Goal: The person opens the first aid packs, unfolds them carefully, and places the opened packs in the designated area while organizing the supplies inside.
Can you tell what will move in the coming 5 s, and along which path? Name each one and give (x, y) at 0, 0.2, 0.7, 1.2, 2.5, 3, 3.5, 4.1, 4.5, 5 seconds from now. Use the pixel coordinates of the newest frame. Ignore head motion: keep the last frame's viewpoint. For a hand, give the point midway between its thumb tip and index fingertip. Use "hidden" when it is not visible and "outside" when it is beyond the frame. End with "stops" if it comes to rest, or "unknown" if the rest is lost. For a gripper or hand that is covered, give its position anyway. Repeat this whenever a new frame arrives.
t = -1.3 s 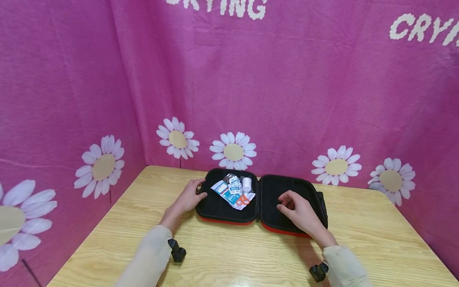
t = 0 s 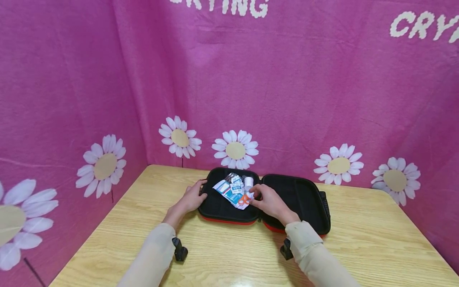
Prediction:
orange-handled scissors: (244, 199) (244, 198) (245, 199) (244, 200) (243, 201) (249, 197) (262, 196) (281, 196) (295, 199) (308, 204)
right hand: (253, 195) (250, 195) (248, 200) (247, 201) (249, 201) (257, 198) (269, 198) (287, 199) (301, 201) (312, 206)

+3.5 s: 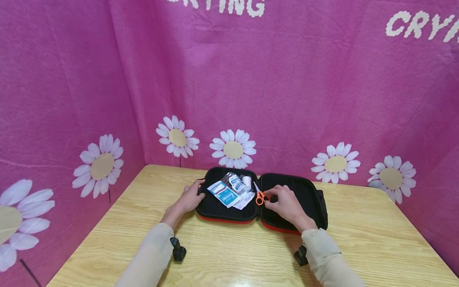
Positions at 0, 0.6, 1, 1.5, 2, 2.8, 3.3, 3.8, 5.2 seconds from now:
orange-handled scissors: (260, 195) (279, 195) (292, 198) (305, 203) (306, 208) (298, 218) (297, 218) (289, 218) (289, 217)
right hand: (267, 197) (285, 197) (298, 199) (310, 205) (311, 209) (304, 214) (305, 218) (300, 215) (275, 197)

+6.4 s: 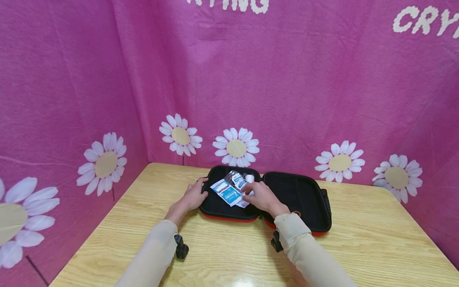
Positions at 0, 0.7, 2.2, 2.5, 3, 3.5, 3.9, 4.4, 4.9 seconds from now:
teal and white packet: (227, 192) (227, 192) (261, 183) (272, 184) (289, 188) (302, 193) (310, 196) (315, 200) (315, 202)
right hand: (245, 193) (242, 193) (271, 184) (281, 186) (299, 190) (311, 194) (319, 196) (324, 200) (325, 205)

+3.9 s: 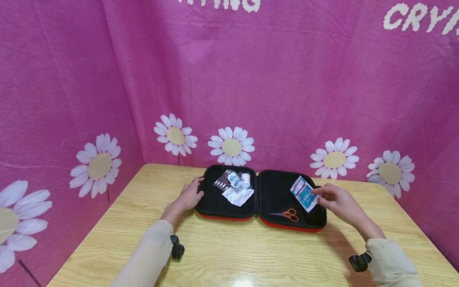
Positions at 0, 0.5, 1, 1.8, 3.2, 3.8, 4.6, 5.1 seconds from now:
teal and white packet: (305, 194) (309, 197) (309, 199) (297, 197) (281, 201) (266, 203) stops
right hand: (313, 193) (319, 197) (319, 202) (310, 196) (299, 193) (297, 190) (275, 180) (255, 181)

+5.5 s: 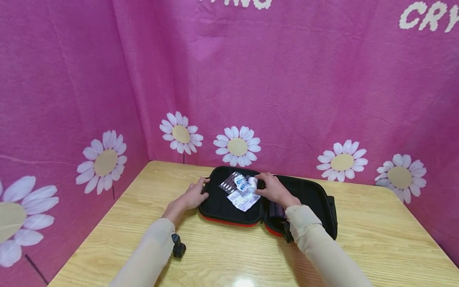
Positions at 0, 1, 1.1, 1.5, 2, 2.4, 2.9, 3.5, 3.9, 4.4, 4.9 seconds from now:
white bandage roll: (252, 183) (250, 188) (251, 188) (256, 182) (272, 183) (288, 186) (309, 191) (313, 198) (309, 197) (304, 194) (298, 196)
right hand: (257, 182) (255, 189) (255, 187) (261, 181) (276, 181) (291, 184) (311, 190) (313, 195) (309, 194) (304, 191) (305, 192)

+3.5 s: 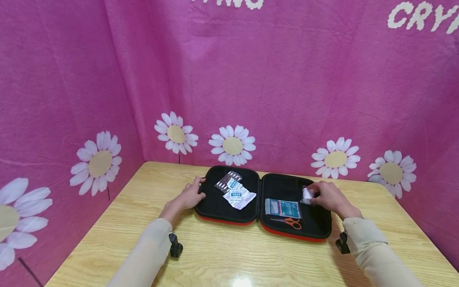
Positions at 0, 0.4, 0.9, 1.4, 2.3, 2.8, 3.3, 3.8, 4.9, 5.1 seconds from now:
white bandage roll: (307, 195) (303, 194) (299, 192) (292, 193) (283, 193) (279, 193) stops
right hand: (308, 193) (304, 191) (299, 188) (299, 190) (294, 190) (290, 190) (289, 188) (289, 181) (244, 178) (235, 181)

